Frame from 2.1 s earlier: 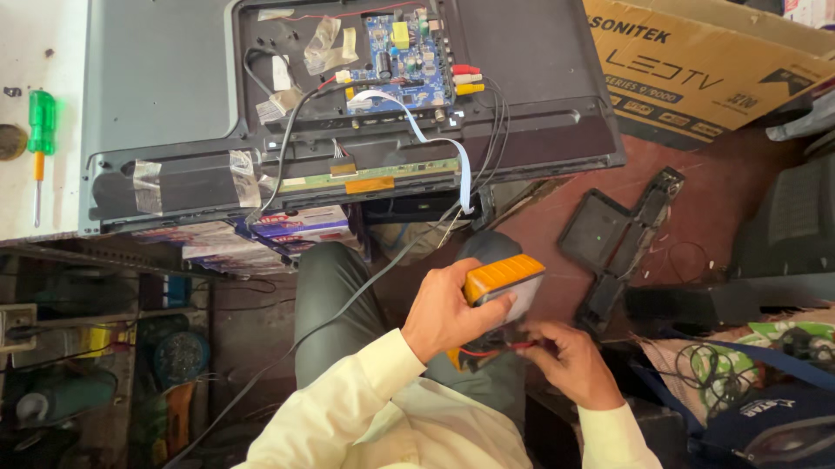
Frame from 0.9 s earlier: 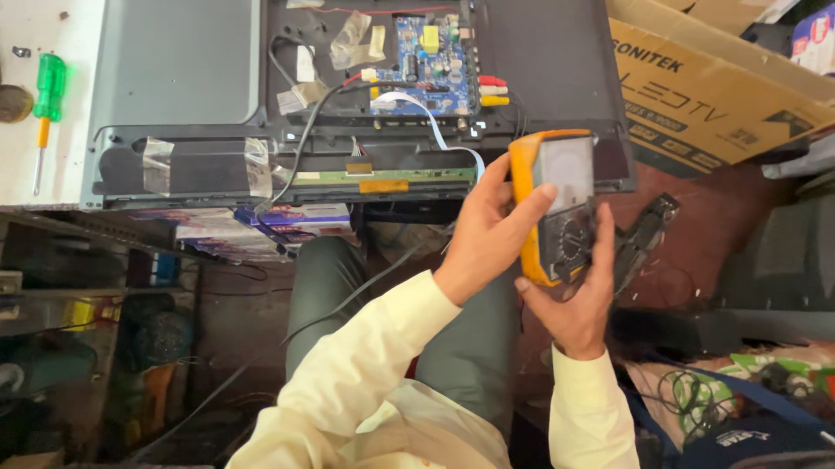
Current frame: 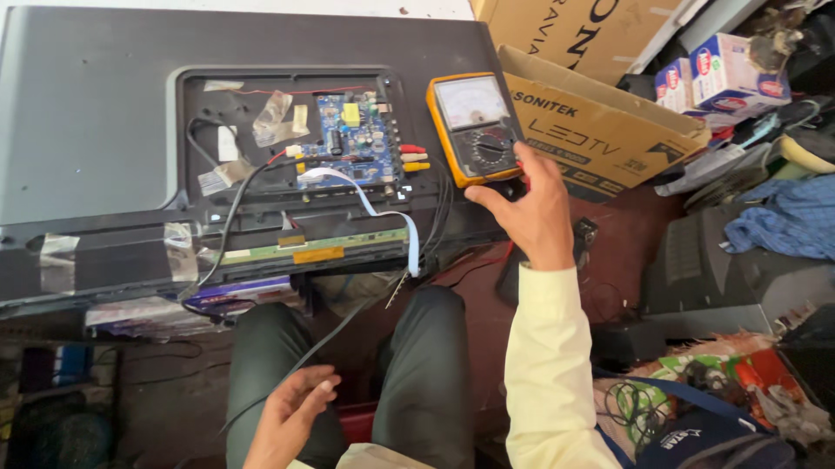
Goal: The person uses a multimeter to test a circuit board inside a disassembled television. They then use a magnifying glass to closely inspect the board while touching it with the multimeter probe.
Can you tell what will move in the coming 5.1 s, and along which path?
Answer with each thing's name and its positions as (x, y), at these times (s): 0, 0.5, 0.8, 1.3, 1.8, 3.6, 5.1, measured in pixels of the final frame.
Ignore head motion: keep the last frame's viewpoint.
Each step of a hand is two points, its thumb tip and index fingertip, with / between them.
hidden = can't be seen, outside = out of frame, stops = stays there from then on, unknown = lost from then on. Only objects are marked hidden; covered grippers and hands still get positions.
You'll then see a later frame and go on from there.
yellow analog multimeter: (475, 128) (455, 126) stops
black test probe with lead: hidden hidden hidden hidden hidden (201, 294) (331, 176)
left hand: (325, 386)/(331, 370) (348, 379)/(350, 367) (363, 394)/(361, 379) (438, 417)/(442, 389) (400, 420)/(404, 395) (206, 286)/(200, 276) (351, 153)/(347, 134)
right hand: (475, 190)/(521, 143) (471, 198)/(487, 195) (482, 234)/(486, 237) (471, 340)/(478, 336) (537, 346)/(538, 348) (444, 295)/(452, 296) (505, 340)/(490, 329)

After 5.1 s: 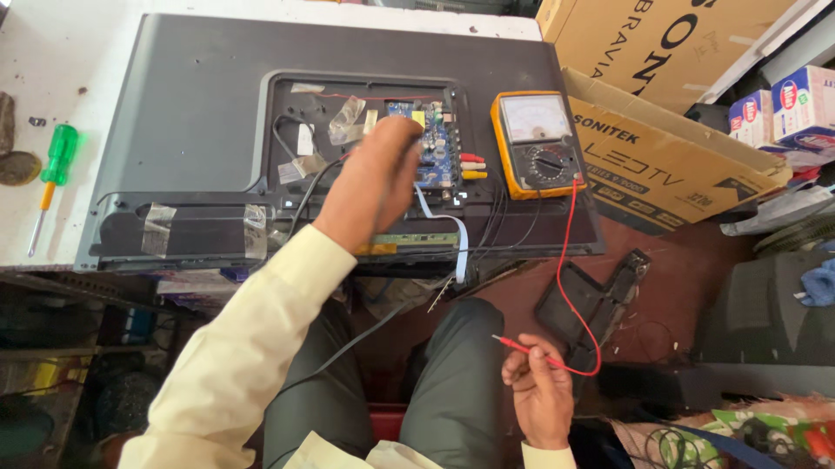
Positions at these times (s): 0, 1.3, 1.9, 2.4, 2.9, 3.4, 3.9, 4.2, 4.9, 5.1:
red test probe with lead: (524, 349) (514, 42) (504, 67) (528, 63) (470, 267) (471, 275) (516, 270) (494, 300) (478, 290) (482, 294)
black test probe with lead: (397, 167) (483, 96) (487, 107) (479, 94) (452, 100) stops
black magnifying glass: hidden hidden hidden hidden hidden hidden hidden hidden (284, 319) (307, 285)
left hand: (418, 147)/(418, 130) (329, 293)/(328, 284) (322, 268)/(343, 271) (318, 263)/(336, 268) (348, 323)/(341, 355) (293, 414)/(289, 409) outside unknown
right hand: (539, 352)/(524, 339) (506, 81)/(501, 82) (508, 101)/(503, 97) (504, 68)/(507, 66) (480, 268)/(475, 255) (469, 272)/(464, 272) (516, 271)/(510, 268) (507, 295)/(495, 294) (492, 288)/(477, 281) (487, 292)/(479, 282)

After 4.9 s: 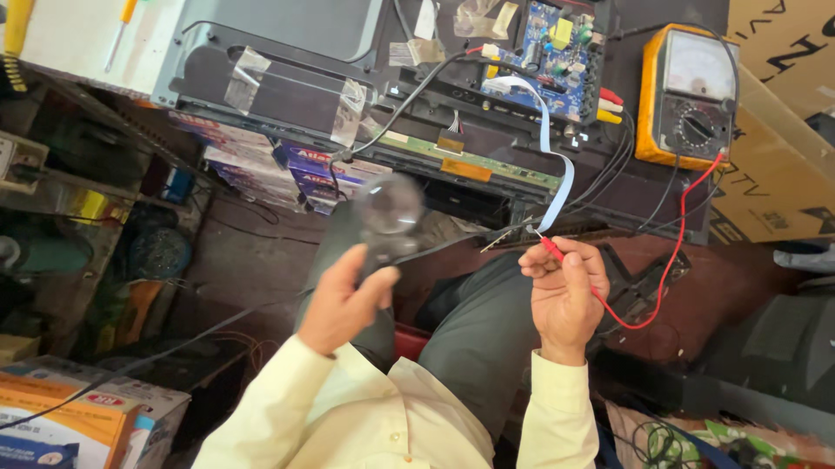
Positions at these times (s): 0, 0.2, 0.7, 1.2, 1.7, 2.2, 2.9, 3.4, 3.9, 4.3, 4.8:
red test probe with lead: (558, 255) (561, 261) (526, 232) (494, 213) (502, 215) (509, 207) (523, 198) (617, 234) (660, 187) (691, 153) (727, 114)
black magnifying glass: (388, 221) (448, 194) (473, 201) (467, 201) (478, 208) (481, 205) (482, 203) (491, 181) (477, 190) stops
left hand: (391, 274)/(385, 265) (443, 249)/(441, 237) (459, 255)/(459, 236) (458, 255)/(467, 226) (464, 263)/(471, 229) (468, 262)/(472, 232) (468, 262)/(475, 230) (466, 241)/(468, 209) (462, 247)/(469, 218) stops
right hand: (575, 258)/(561, 246) (567, 260)/(562, 248) (512, 224)/(521, 214) (476, 207)/(490, 196) (486, 193)/(492, 181) (489, 188)/(496, 177) (502, 184)/(495, 176) (596, 164)/(579, 161) unknown

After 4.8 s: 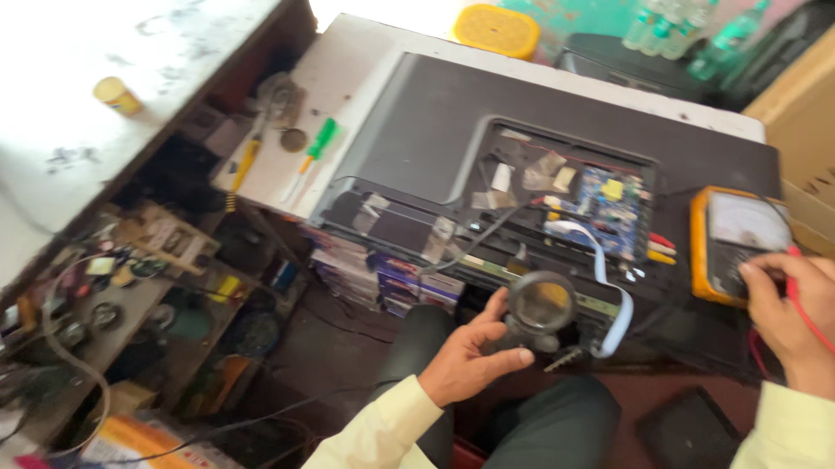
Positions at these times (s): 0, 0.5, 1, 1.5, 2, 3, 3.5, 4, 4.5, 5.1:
red test probe with lead: (793, 276) (793, 299) (783, 306) (782, 292) (581, 332) (578, 331) (580, 331) (575, 331) (562, 335) (573, 346)
black magnifying glass: (539, 313) (516, 320) (517, 323) (531, 319) (534, 320) (531, 322) (532, 321) (529, 322) (516, 331) (532, 325)
left hand: (526, 362)/(530, 343) (511, 365)/(524, 347) (512, 369)/(526, 348) (516, 365)/(525, 342) (518, 367)/(526, 345) (515, 370)/(523, 351) (516, 371)/(525, 348) (514, 371)/(525, 346) (508, 376)/(523, 356) (516, 373)/(527, 350)
right hand: (748, 273)/(754, 276) (760, 296)/(759, 286) (743, 298)/(748, 299) (752, 293)/(751, 280) (563, 316)/(563, 305) (537, 306)/(546, 297) (533, 309)/(551, 297) (536, 312)/(545, 300) (541, 317)/(543, 306) (548, 310)/(548, 308)

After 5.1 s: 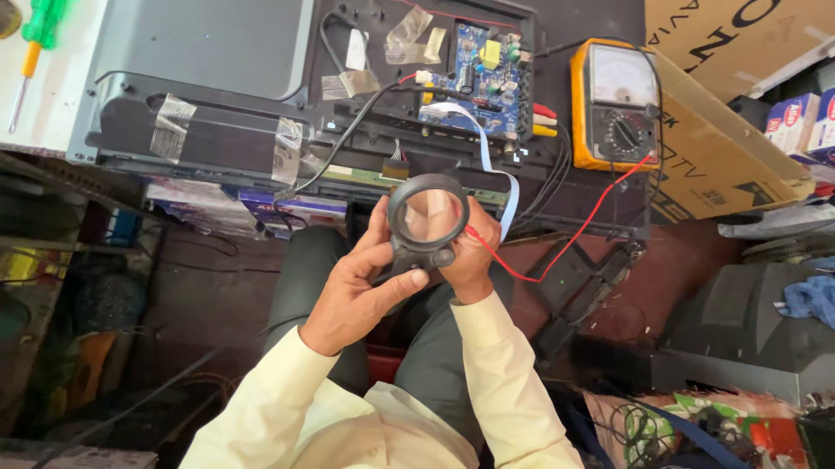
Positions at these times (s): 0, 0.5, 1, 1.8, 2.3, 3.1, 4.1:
right hand: (439, 199)/(439, 196) (436, 195)/(438, 190) (426, 209)/(431, 211) (421, 216)/(430, 209) (438, 199)/(438, 194) (437, 199)/(441, 185) (432, 201)/(435, 197)

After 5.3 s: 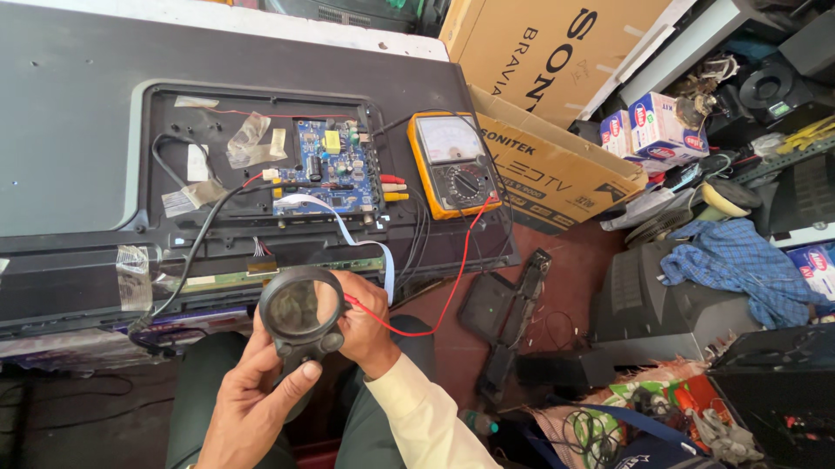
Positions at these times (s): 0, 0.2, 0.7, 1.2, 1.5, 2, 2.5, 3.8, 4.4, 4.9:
red test probe with lead: (351, 300) (354, 300) (360, 289) (354, 288) (353, 289) (354, 291) (366, 290) (357, 287) (334, 313) (334, 309)
black magnifying glass: (303, 317) (307, 316) (318, 304) (320, 306) (318, 307) (324, 308) (333, 308) stops
left hand: (314, 368)/(320, 338) (319, 367)/(324, 336) (325, 368)/(323, 338) (326, 370)/(323, 342) (325, 370)/(322, 345) (328, 371)/(326, 345) (336, 372)/(333, 348) (336, 367)/(337, 346) stops
right hand: (315, 291)/(318, 274) (317, 293)/(320, 279) (331, 274)/(332, 272) (326, 278)/(327, 265) (324, 281)/(324, 266) (320, 279)/(322, 269) (332, 278)/(332, 270) (330, 278)/(337, 269) (309, 294)/(314, 276) (316, 294)/(323, 277)

